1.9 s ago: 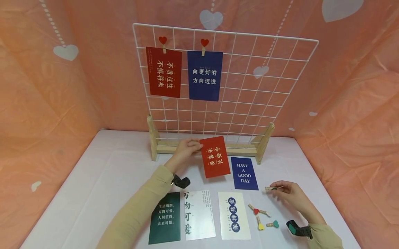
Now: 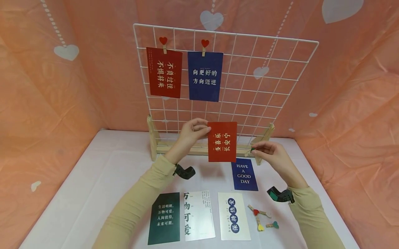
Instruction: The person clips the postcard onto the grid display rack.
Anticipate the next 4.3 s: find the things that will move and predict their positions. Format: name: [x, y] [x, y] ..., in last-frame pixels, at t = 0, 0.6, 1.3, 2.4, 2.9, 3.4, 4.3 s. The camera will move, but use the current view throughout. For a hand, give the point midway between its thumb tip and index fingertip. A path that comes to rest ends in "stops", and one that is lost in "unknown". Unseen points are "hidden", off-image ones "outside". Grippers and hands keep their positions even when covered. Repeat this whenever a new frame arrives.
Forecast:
red postcard with cream Chinese text: [223, 142] [227, 133] [233, 121] [236, 107] [240, 95] [240, 88] [240, 80]
wooden clip with dark green heart: [250, 150] [245, 142] [244, 128] [247, 112] [249, 102] [251, 90] [255, 62]
left hand: [207, 126] [212, 117] [217, 106] [220, 90] [223, 78] [224, 72] [226, 62]
right hand: [250, 150] [245, 140] [245, 126] [248, 111] [251, 100] [254, 87] [257, 58]

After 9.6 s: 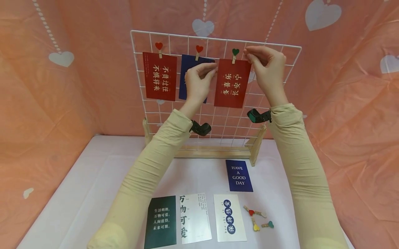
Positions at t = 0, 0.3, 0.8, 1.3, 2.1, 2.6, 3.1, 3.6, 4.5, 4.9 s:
left hand: [213, 67] [213, 68] [208, 74] [209, 86] [216, 112] [213, 127] [214, 141] [213, 153] [215, 163] [217, 164]
right hand: [244, 50] [244, 55] [241, 70] [243, 79] [250, 101] [255, 121] [262, 138] [262, 154] [260, 182] [259, 188]

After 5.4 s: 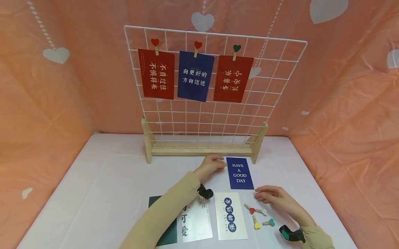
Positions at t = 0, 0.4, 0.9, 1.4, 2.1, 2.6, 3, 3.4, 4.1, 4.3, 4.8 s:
right hand: [256, 193] [254, 196] [253, 197] [250, 200] [249, 201] [250, 200] [249, 200] [249, 200] [249, 201] [248, 202] [248, 208]

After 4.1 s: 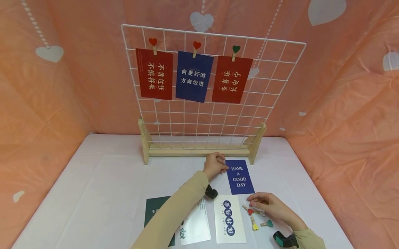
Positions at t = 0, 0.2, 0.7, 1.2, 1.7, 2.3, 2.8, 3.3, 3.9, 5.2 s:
blue HAVE A GOOD DAY postcard: [239, 176] [240, 175] [236, 170] [236, 167] [235, 166] [236, 166] [233, 165] [230, 163] [227, 160] [228, 149]
wooden clip with red heart: [248, 210] [248, 210] [248, 210] [247, 210] [247, 210] [249, 206] [249, 201] [252, 190] [251, 184] [254, 159]
left hand: [224, 164] [225, 162] [222, 160] [221, 157] [221, 156] [220, 156] [218, 155] [216, 153] [214, 148] [215, 136]
right hand: [247, 202] [247, 203] [247, 209] [246, 210] [248, 212] [249, 208] [249, 204] [250, 193] [249, 186] [252, 158]

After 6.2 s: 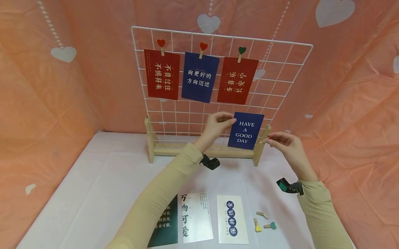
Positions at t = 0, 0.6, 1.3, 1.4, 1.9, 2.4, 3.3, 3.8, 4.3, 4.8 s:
blue HAVE A GOOD DAY postcard: [245, 131] [253, 121] [260, 108] [260, 106] [262, 99] [266, 93] [267, 87] [268, 85] stops
wooden clip with red heart: [266, 140] [271, 122] [274, 103] [275, 100] [276, 90] [282, 79] [289, 60] [288, 57] [283, 60] [280, 59]
left hand: [233, 118] [241, 109] [248, 94] [248, 92] [251, 84] [254, 78] [256, 73] [256, 70] stops
right hand: [266, 139] [272, 121] [277, 100] [278, 97] [278, 86] [285, 75] [291, 56] [291, 53] [286, 54] [283, 52]

